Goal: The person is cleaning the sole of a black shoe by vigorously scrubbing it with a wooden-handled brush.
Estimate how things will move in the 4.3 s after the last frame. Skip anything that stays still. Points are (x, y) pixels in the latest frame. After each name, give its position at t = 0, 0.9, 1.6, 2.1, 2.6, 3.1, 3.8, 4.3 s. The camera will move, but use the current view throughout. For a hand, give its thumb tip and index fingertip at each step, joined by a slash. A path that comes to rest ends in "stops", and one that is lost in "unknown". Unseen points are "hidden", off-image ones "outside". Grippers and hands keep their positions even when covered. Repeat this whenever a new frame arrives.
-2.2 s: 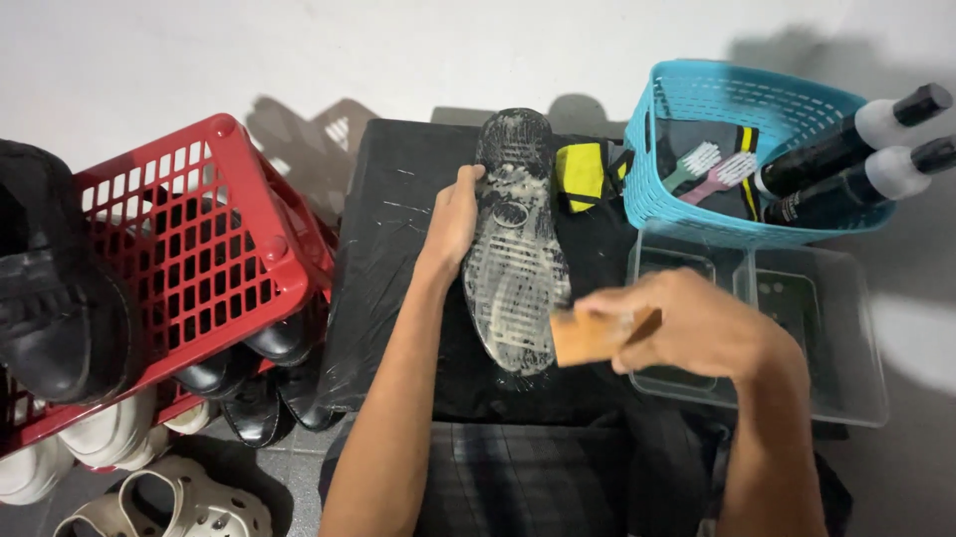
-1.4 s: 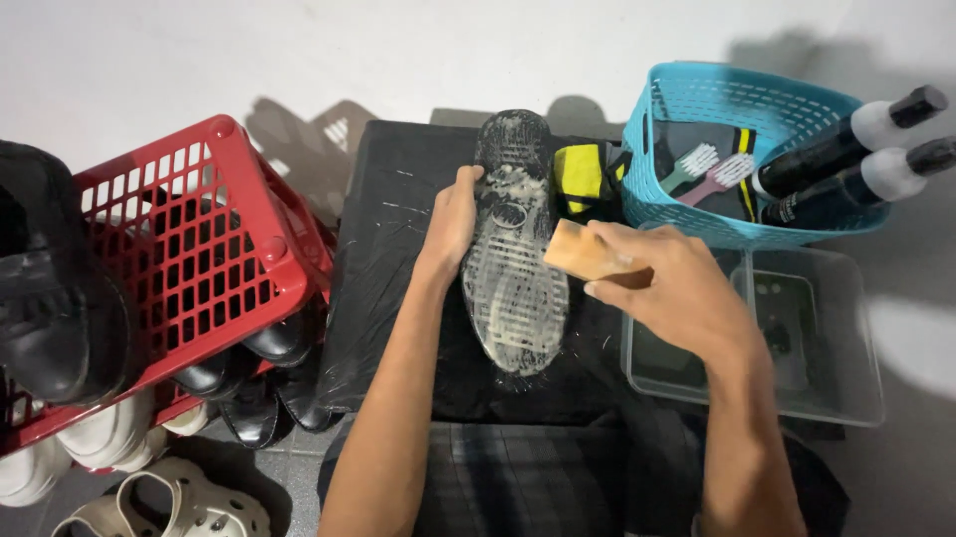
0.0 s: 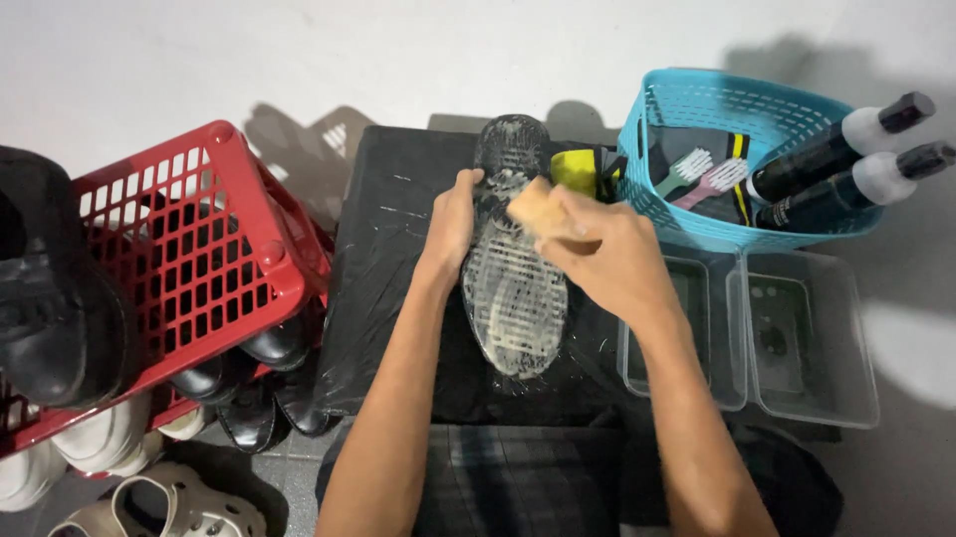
wooden scrub brush: (553, 221) (530, 196) (529, 205) (527, 227) (566, 212) (561, 211) (539, 214) (531, 215)
left hand: (472, 164)/(483, 171) (440, 165)/(494, 182) (426, 163)/(488, 178) (448, 159)/(489, 176) (462, 150)/(482, 171) (462, 157)/(473, 170) (469, 147)/(476, 170) (459, 155)/(464, 172)
right hand: (541, 240)/(551, 189) (521, 221)/(533, 163) (528, 233)/(524, 182) (521, 258)/(511, 206) (542, 237)/(567, 183) (533, 241)/(558, 183) (524, 235)/(547, 186) (518, 233)/(537, 181)

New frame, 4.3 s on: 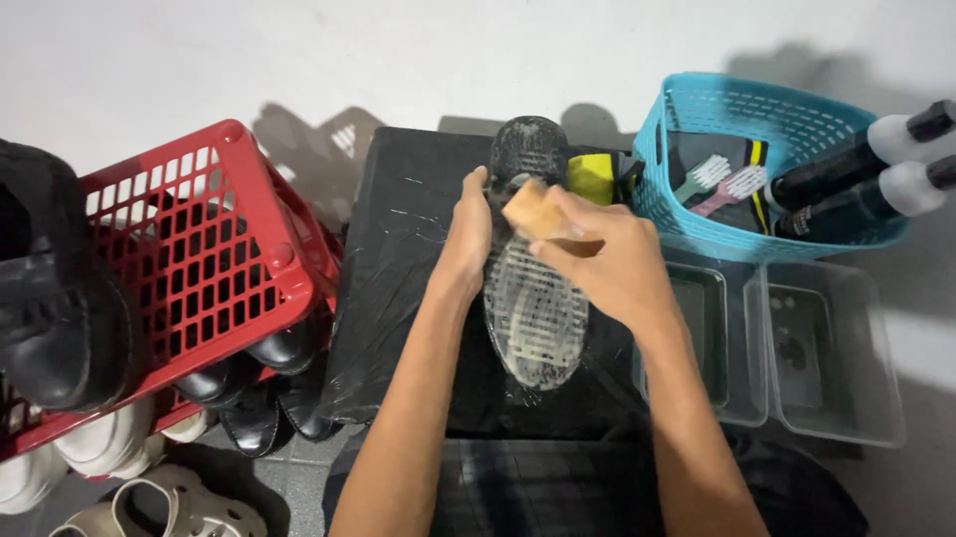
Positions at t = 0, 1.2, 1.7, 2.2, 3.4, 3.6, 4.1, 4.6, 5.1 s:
wooden scrub brush: (551, 222) (548, 213) (536, 211) (581, 151) (519, 147) (523, 150) (515, 136) (515, 162) (560, 121)
left hand: (479, 160)/(480, 176) (442, 159)/(502, 185) (444, 164)/(500, 187) (474, 152)/(490, 185) (469, 160)/(516, 173) (457, 164)/(506, 185) (440, 172)/(499, 186) (431, 171)/(496, 187) (463, 159)/(495, 181)
right hand: (538, 241)/(558, 187) (537, 250)/(566, 181) (533, 243)/(550, 182) (571, 170)/(593, 132) (483, 165)/(503, 119) (492, 168)/(510, 122) (486, 149)/(508, 118) (485, 178)/(498, 137) (535, 121)/(569, 89)

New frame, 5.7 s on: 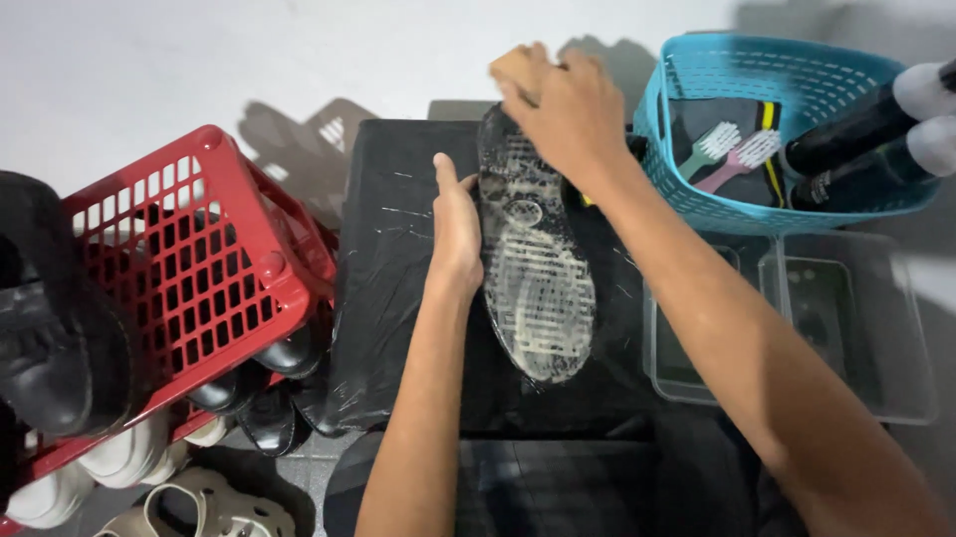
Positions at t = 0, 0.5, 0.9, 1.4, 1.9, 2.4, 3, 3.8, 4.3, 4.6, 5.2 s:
wooden scrub brush: (532, 85) (554, 141) (548, 224) (574, 216) (585, 230) (579, 210) (575, 223) (559, 199) (544, 209) (559, 200) (530, 188)
left hand: (440, 158)/(478, 176) (443, 159)/(480, 183) (449, 157)/(471, 187) (469, 145)/(486, 174) (478, 145)/(481, 170) (484, 148)/(485, 177) (485, 140)/(477, 172) (471, 144)/(470, 177) (460, 142)/(463, 171) (458, 145)/(469, 174) (410, 157)/(489, 177)
right hand: (505, 94)/(527, 51) (535, 149)/(566, 102) (527, 234)/(554, 187) (553, 245)/(569, 185) (574, 259)/(568, 194) (559, 236)/(566, 173) (554, 248)/(564, 186) (550, 220)/(555, 171) (527, 227)/(539, 188) (540, 225)/(542, 180) (516, 212)/(507, 158)

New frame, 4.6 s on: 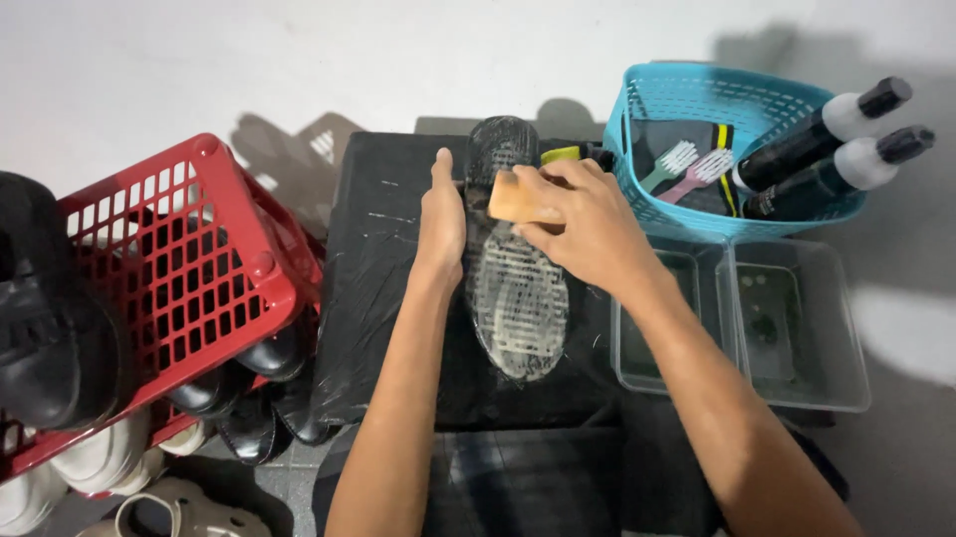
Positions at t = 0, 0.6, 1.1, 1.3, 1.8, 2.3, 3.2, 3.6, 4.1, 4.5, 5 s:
wooden scrub brush: (535, 201) (509, 189) (498, 245) (497, 231) (506, 312) (536, 378) (546, 200) (511, 146) (507, 137) (503, 127) (515, 144)
left hand: (443, 148)/(454, 178) (400, 159)/(472, 181) (397, 166)/(480, 182) (412, 176)/(472, 179) (417, 172)/(465, 187) (439, 178)/(471, 203) (456, 177)/(459, 227) (466, 187)/(478, 204) (474, 211)/(479, 221) (470, 207)/(470, 216) (466, 199)/(440, 219)
right hand: (518, 224)/(520, 183) (496, 211)/(488, 162) (489, 270)/(470, 212) (492, 262)/(479, 206) (503, 341)/(478, 291) (536, 404)/(500, 349) (536, 223)/(535, 166) (498, 161)/(496, 122) (495, 146)/(498, 135) (501, 157)/(491, 135) (522, 171)/(493, 117)

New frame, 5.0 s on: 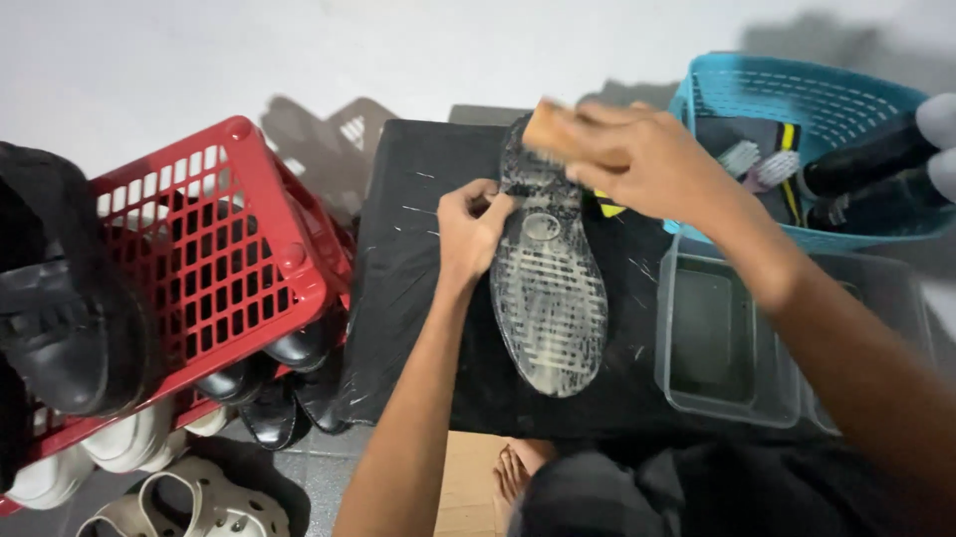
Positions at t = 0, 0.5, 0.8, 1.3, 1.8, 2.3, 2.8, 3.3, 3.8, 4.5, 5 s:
left hand: (508, 197)/(480, 217) (508, 198)/(502, 211) (505, 201)/(502, 215) (505, 201)/(504, 214) (513, 215)/(507, 212) (523, 223)/(514, 199) (516, 221)/(509, 207) (513, 177)/(499, 189) (520, 183)/(500, 190) stops
right hand: (575, 170)/(547, 109) (568, 172)/(552, 139) (563, 177)/(551, 149) (560, 167)/(555, 139) (555, 179)/(556, 153) (563, 188)/(557, 147) (556, 184)/(543, 134) (564, 184)/(569, 131) (564, 174)/(575, 114) (561, 173)/(574, 113) (555, 173)/(571, 113)

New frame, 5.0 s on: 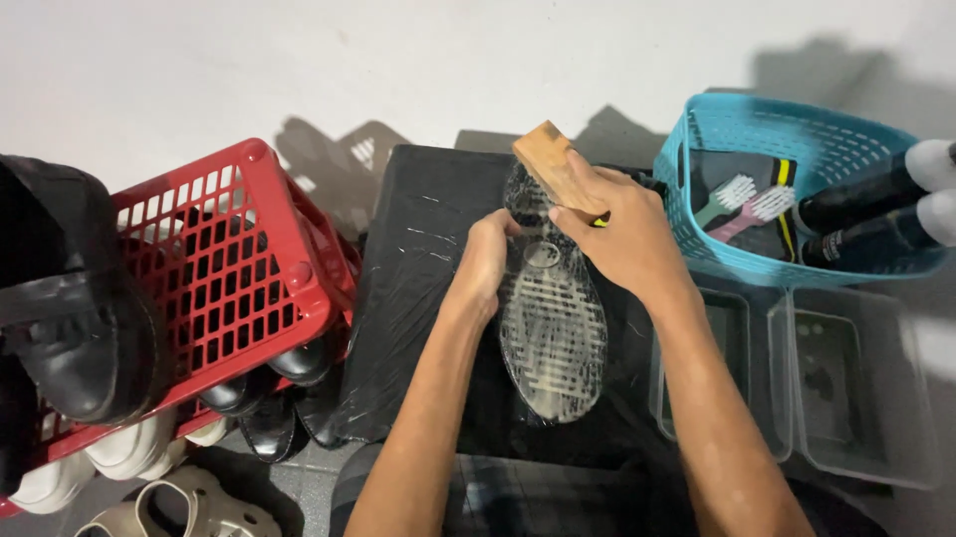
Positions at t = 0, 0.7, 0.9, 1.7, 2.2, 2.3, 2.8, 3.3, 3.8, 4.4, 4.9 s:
wooden scrub brush: (560, 170) (559, 172) (561, 172) (567, 170) (576, 169) (580, 166) (591, 169) (581, 181) (586, 178) (591, 182) (596, 190)
left hand: (522, 224)/(504, 219) (524, 222)/(507, 221) (529, 223)/(506, 220) (517, 214)/(523, 220) (521, 204)/(522, 207) (509, 201)/(529, 211) (503, 203)/(517, 216) (507, 203)/(511, 212) (513, 198)/(521, 202) (512, 205)/(513, 209) (514, 210)/(507, 211)
right hand: (557, 209)/(574, 152) (558, 209)/(571, 148) (557, 207)/(572, 146) (564, 205)/(578, 149) (567, 199)/(589, 148) (565, 188)/(602, 137) (579, 195)/(613, 142) (565, 221)/(592, 163) (568, 209)/(602, 159) (580, 213)/(592, 183) (592, 234)/(601, 195)

